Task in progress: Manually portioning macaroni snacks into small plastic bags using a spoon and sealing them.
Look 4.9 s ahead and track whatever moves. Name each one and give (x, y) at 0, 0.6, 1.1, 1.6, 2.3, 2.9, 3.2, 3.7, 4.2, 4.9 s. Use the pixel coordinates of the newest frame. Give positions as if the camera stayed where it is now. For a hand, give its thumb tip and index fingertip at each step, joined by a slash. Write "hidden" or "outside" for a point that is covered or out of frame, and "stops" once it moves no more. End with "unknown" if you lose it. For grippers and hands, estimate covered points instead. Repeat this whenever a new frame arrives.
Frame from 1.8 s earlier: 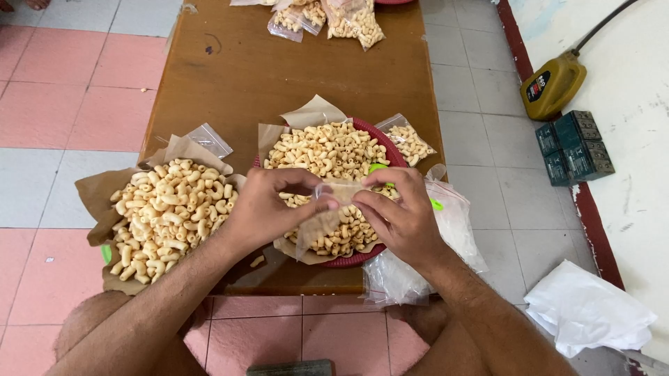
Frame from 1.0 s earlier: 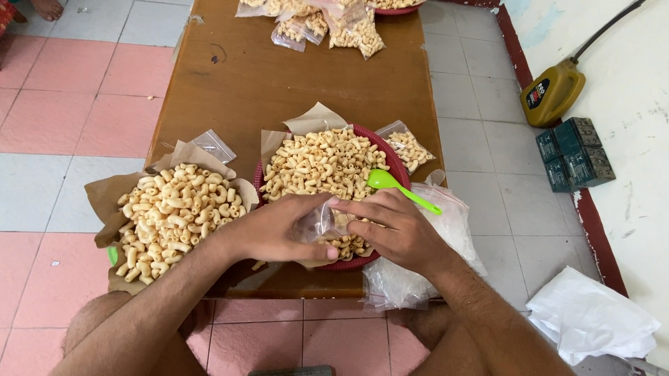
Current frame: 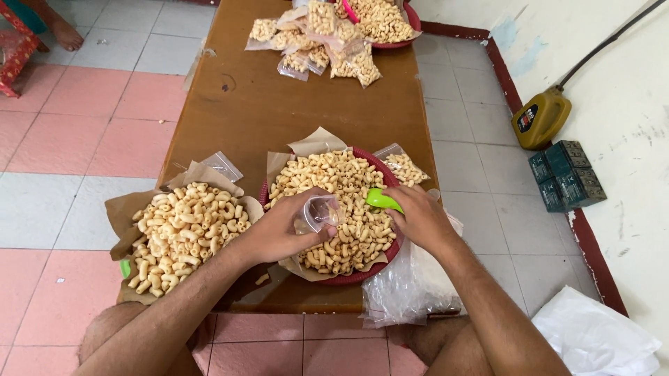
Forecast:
small clear zip bag: (319, 214) (319, 226) (311, 218) (305, 214) (327, 248) (303, 211) (303, 212) (304, 209) (294, 197) (299, 205)
green plastic spoon: (385, 202) (385, 203) (388, 186) (346, 210) (343, 234) (365, 195) (378, 196) (367, 203) (337, 216) (392, 188)
left hand: (331, 233)/(337, 205) (326, 248)/(329, 201) (314, 241)/(314, 196) (315, 236)/(306, 195) (331, 266)/(332, 220) (316, 233)/(302, 189) (317, 232)/(305, 190) (322, 222)/(305, 190) (307, 214)/(294, 176) (308, 226)/(298, 186)
right hand: (389, 214)/(383, 195) (402, 219)/(403, 200) (408, 205)/(403, 193) (381, 216)/(363, 205) (341, 243)/(350, 237) (396, 208)/(402, 199) (404, 212)/(400, 195) (394, 216)/(381, 203) (365, 222)/(353, 213) (414, 201)/(408, 194)

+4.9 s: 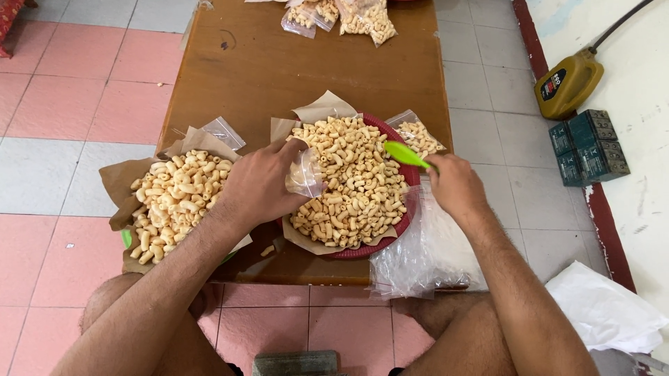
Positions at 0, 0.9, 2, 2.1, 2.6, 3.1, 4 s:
small clear zip bag: (305, 174) (314, 188) (316, 174) (321, 170) (318, 179) (313, 177) (312, 176)
green plastic spoon: (408, 157) (384, 176) (361, 170) (364, 164) (408, 164) (393, 175) (358, 170)
left hand: (315, 197)/(304, 153) (321, 207)/(314, 167) (348, 184)/(330, 155) (350, 184)/(334, 155) (331, 198)/(324, 152) (328, 196)/(320, 149) (340, 189)/(322, 152)
right hand: (430, 172)/(423, 164) (410, 185)/(402, 181) (390, 193)/(378, 174) (395, 190)/(383, 168) (427, 187)/(420, 175) (415, 189)/(405, 185) (394, 199)/(378, 179)

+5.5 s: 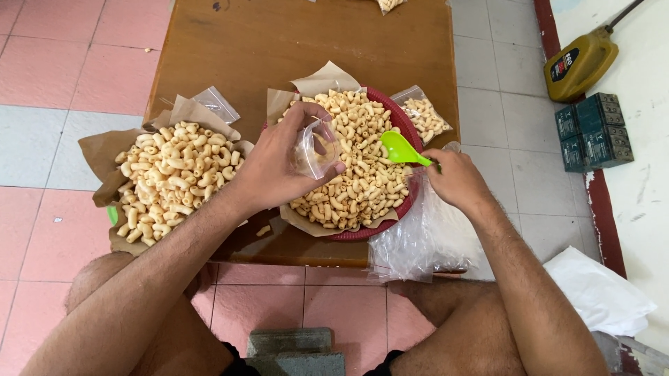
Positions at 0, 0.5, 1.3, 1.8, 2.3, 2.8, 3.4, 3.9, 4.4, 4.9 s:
small clear zip bag: (316, 150) (319, 155) (319, 153) (312, 147) (310, 141) (301, 143) (321, 153) (323, 158) (323, 167) (322, 164)
green plastic spoon: (405, 151) (395, 157) (393, 133) (366, 136) (396, 114) (399, 158) (394, 157) (400, 150) (392, 142) (371, 146)
left hand: (339, 171)/(327, 121) (339, 173)/(328, 122) (338, 176)/(324, 132) (346, 165)/(326, 128) (341, 160)/(331, 113) (333, 165)/(326, 106) (346, 171)/(339, 120) (345, 175)/(341, 127) (349, 178)/(339, 143) (356, 181)/(336, 145)
right hand: (432, 167)/(419, 158) (421, 172)/(408, 164) (430, 164)/(411, 144) (406, 167)/(385, 141) (431, 150)/(417, 124) (426, 178)/(412, 167) (420, 175)/(406, 163) (430, 167)/(416, 156) (432, 174)/(412, 151) (410, 170)/(387, 148)

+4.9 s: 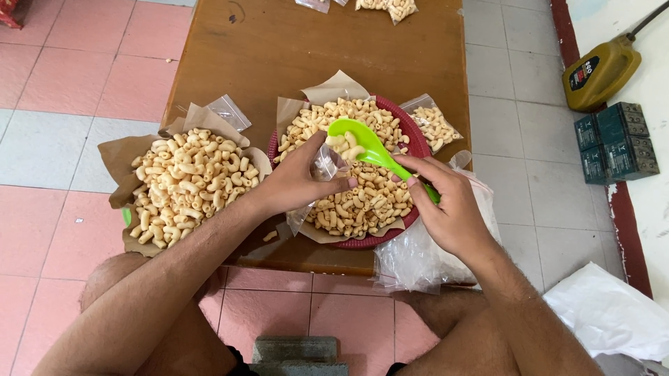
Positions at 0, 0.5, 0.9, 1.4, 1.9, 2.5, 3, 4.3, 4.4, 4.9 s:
green plastic spoon: (374, 153) (375, 154) (395, 139) (418, 158) (407, 171) (411, 152) (366, 160) (406, 161) (402, 166) (409, 158)
left hand: (358, 188)/(340, 151) (355, 190)/(346, 148) (351, 188)/(351, 145) (348, 179)/(347, 137) (347, 182)/(348, 139) (346, 186)/(339, 150) (352, 188)/(340, 153) (346, 183)/(349, 139) (347, 185)/(348, 140) (343, 187)/(342, 148)
right hand: (413, 178)/(390, 155) (412, 176)/(391, 154) (430, 170)/(414, 143) (442, 180)/(430, 168) (429, 185)/(413, 177) (447, 177)/(429, 161) (405, 188)/(383, 162) (434, 181)/(419, 168) (432, 184)/(416, 173) (442, 179)/(425, 166)

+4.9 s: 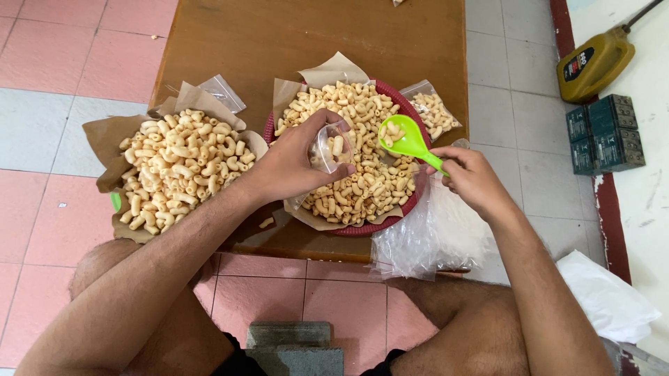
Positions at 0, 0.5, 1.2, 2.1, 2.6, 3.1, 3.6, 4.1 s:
green plastic spoon: (411, 144) (373, 144) (411, 146) (411, 129) (392, 124) (412, 141) (399, 147) (400, 148)
left hand: (347, 172)/(346, 131) (348, 171)/(343, 133) (347, 162)/(344, 113) (345, 167)/(336, 131) (346, 169)/(335, 125) (349, 168)/(344, 116) (338, 170)/(331, 111) (338, 165)/(343, 123)
right hand: (444, 166)/(427, 152) (420, 174)/(396, 151) (437, 168)/(426, 155) (443, 160)/(426, 142) (430, 157)/(414, 129) (435, 164)/(426, 150) (423, 167)/(412, 154) (425, 170)/(407, 158)

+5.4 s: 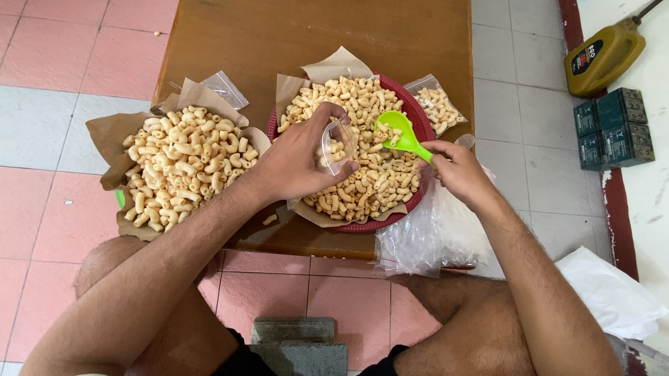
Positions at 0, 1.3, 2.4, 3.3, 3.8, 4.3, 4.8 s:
green plastic spoon: (403, 138) (375, 131) (424, 123) (406, 150) (417, 120) (379, 135) (408, 108)
left hand: (350, 169)/(344, 122) (358, 159)/(348, 113) (355, 157)/(350, 110) (355, 162)/(355, 116) (349, 169)/(347, 124) (354, 173)/(344, 131) (356, 173)/(357, 126)
right hand: (434, 161)/(418, 146) (419, 163)/(395, 133) (447, 151)/(440, 134) (434, 167)/(416, 156) (454, 153)/(437, 135) (422, 162)/(400, 137) (445, 148)/(429, 121)

